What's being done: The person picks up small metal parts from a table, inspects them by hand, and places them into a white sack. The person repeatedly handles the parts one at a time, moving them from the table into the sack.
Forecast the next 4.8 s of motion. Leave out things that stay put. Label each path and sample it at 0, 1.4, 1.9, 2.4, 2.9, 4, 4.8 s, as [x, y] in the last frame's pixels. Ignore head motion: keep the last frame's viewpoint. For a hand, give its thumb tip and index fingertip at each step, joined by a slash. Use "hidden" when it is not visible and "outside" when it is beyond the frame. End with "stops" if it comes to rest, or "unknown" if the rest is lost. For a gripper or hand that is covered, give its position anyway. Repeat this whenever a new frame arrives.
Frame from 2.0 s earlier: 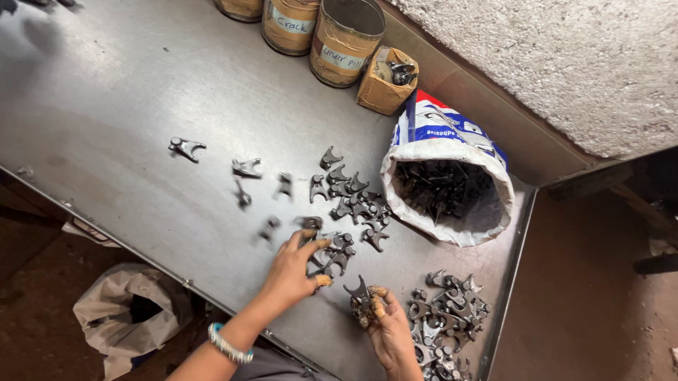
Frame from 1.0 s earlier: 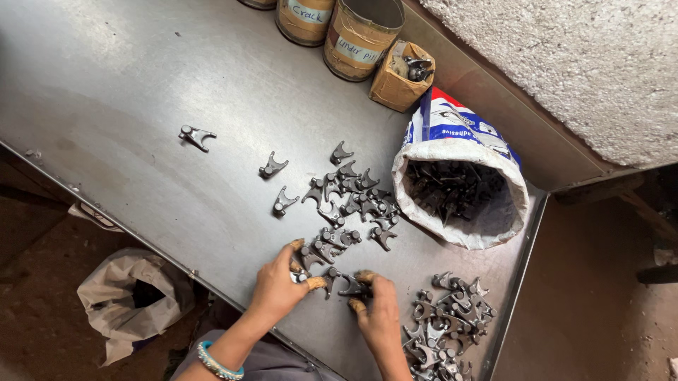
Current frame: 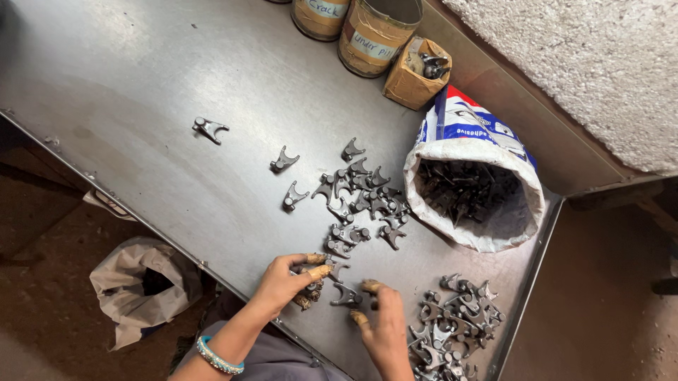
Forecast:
metal shift fork: [283, 161] [283, 161] [283, 161] [283, 161] [283, 161] [295, 168] hidden
handful of metal shift forks: [309, 288] [327, 283] [294, 272] [304, 281] [443, 203] hidden hidden
metal shift fork: hidden hidden [335, 256] [354, 284] [456, 230] hidden hidden
metal shift fork: hidden hidden hidden hidden hidden [357, 276] [355, 297]
left hand: [322, 271]/[325, 261] [328, 260]/[339, 265] [287, 247]/[300, 246] [298, 256]/[311, 256] [432, 173]/[447, 180] [296, 216]/[300, 153] [325, 267]/[331, 267]
right hand: [356, 317]/[368, 287] [357, 290]/[358, 277] [328, 276]/[336, 260] [353, 286]/[360, 279] [467, 225]/[469, 217] [362, 285]/[369, 267] [367, 288]/[362, 279]

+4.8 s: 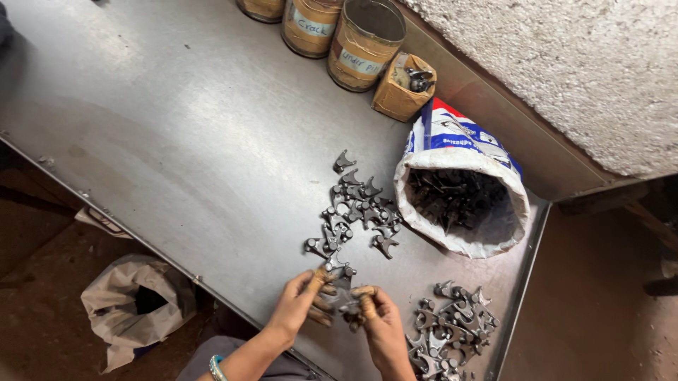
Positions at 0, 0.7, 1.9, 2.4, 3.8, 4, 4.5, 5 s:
handful of metal shift forks: hidden [311, 288] [333, 311] [310, 292] [313, 299] [347, 278] hidden hidden
metal shift fork: hidden hidden hidden [349, 273] [366, 277] [395, 274] hidden hidden
left hand: [320, 278]/[327, 278] [333, 280]/[322, 252] [341, 283]/[346, 287] [311, 267]/[328, 266] [308, 270]/[329, 275] [343, 248]/[361, 255] [419, 219]/[421, 205] [341, 263]/[351, 227]
right hand: [363, 298]/[358, 290] [362, 311]/[375, 294] [394, 300]/[389, 296] [344, 285]/[361, 270] [369, 287]/[372, 273] [405, 280]/[400, 267] [425, 228]/[432, 213] [369, 279]/[372, 260]

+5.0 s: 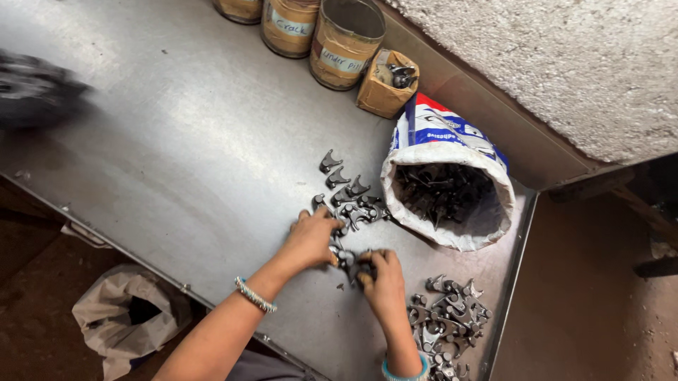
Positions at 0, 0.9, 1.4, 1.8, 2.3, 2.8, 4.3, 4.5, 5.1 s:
metal shift fork: [358, 270] [358, 301] [351, 298] [353, 297] [379, 320] [444, 364] hidden hidden hidden
metal shift fork: hidden [282, 273] [282, 273] [282, 273] [282, 273] [282, 273] [324, 278] [329, 285] hidden
handful of metal shift forks: hidden hidden hidden hidden hidden hidden hidden [308, 293] [341, 301]
left hand: [334, 263]/[342, 227] [341, 312]/[339, 297] [335, 302]/[335, 291] [332, 306]/[335, 287] [277, 254]/[269, 229] [262, 255]/[241, 192] [317, 278]/[316, 274] [325, 289]/[322, 280] [330, 277]/[345, 281]
right hand: [362, 277]/[364, 258] [370, 309]/[372, 283] [364, 306]/[369, 287] [367, 310]/[373, 290] [381, 329]/[389, 308] [430, 360]/[440, 351] [339, 282]/[344, 255] [349, 284]/[351, 273] [368, 286]/[370, 273]

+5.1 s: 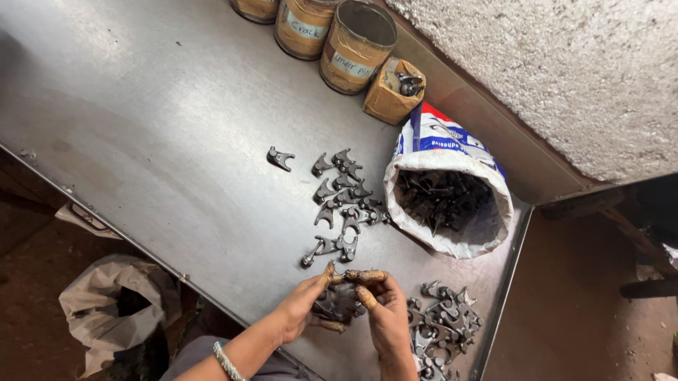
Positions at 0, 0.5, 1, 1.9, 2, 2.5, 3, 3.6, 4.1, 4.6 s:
handful of metal shift forks: [335, 302] [306, 291] [313, 288] [312, 292] [307, 287] [313, 289] [318, 286] [320, 289] [316, 289] [291, 276]
metal shift fork: hidden hidden hidden [337, 251] [329, 249] [355, 270] [354, 270] [363, 275] [369, 274] [335, 284]
left hand: [325, 278]/[339, 282] [308, 266]/[320, 274] [311, 267]/[324, 269] [304, 272]/[322, 271] [296, 267]/[314, 267] [303, 268]/[319, 266] [307, 264]/[327, 264] [308, 268]/[328, 266] [307, 270]/[324, 266] [277, 254]/[302, 251]
right hand: [363, 288]/[366, 276] [363, 302]/[371, 294] [342, 260]/[355, 249] [338, 263]/[340, 238] [332, 261]/[334, 237] [368, 274]/[361, 265] [365, 276]/[355, 265] [372, 281]/[365, 272] [374, 284]/[372, 272] [345, 298]/[337, 273]

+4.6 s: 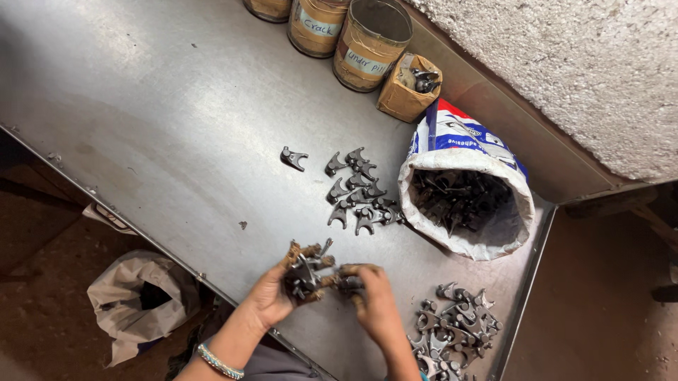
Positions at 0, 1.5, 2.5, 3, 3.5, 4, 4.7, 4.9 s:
metal shift fork: hidden [400, 226] [356, 277] [366, 298] [374, 307] hidden hidden hidden
handful of metal shift forks: hidden hidden hidden hidden hidden [316, 283] [335, 299] [323, 285]
left hand: [290, 253]/[315, 250] [378, 191]/[376, 163] [310, 181]/[297, 159] [304, 320]/[296, 250] [346, 271]/[323, 232] [318, 267]/[323, 273] [326, 266]/[346, 277] [320, 266]/[338, 269]
right hand: [358, 298]/[350, 272] [382, 237]/[398, 221] [351, 286]/[363, 266] [354, 304]/[378, 291] [382, 313]/[384, 297] [347, 282]/[363, 267] [365, 276]/[368, 268] [364, 263]/[374, 245]

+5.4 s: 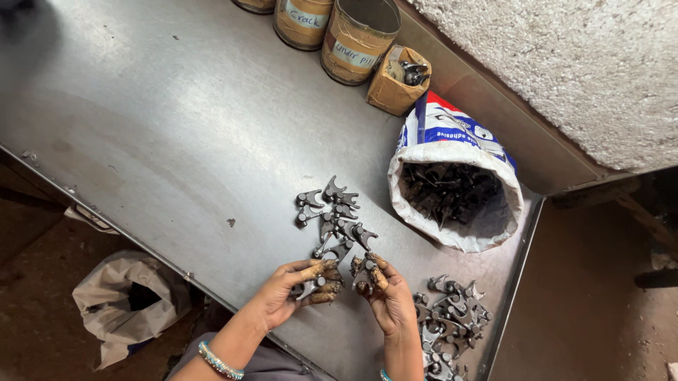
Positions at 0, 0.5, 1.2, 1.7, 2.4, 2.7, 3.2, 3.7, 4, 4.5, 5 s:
handful of metal shift forks: [310, 286] [319, 280] [310, 280] [317, 291] [313, 286] [323, 290] [285, 268] [374, 239] [444, 197] hidden hidden
metal shift fork: hidden hidden hidden hidden hidden hidden [337, 272] [412, 248] [477, 195] hidden hidden
metal shift fork: hidden hidden hidden hidden hidden hidden hidden hidden hidden [337, 226] [361, 275]
left hand: [314, 268]/[327, 265] [318, 261]/[330, 258] [313, 259]/[321, 250] [313, 267]/[329, 268] [309, 265]/[324, 265] [307, 265]/[327, 266] [268, 246]/[285, 246] [377, 208]/[387, 221] [464, 177]/[462, 159] [249, 195]/[220, 153] [298, 287]/[285, 226]
right hand: [375, 271]/[373, 256] [364, 240]/[361, 223] [355, 289]/[363, 267] [356, 273]/[357, 254] [376, 285]/[374, 273] [356, 284]/[352, 272] [326, 278]/[346, 262] [416, 244]/[420, 238] [467, 189]/[482, 183] [342, 238]/[335, 213] [365, 285]/[371, 265]

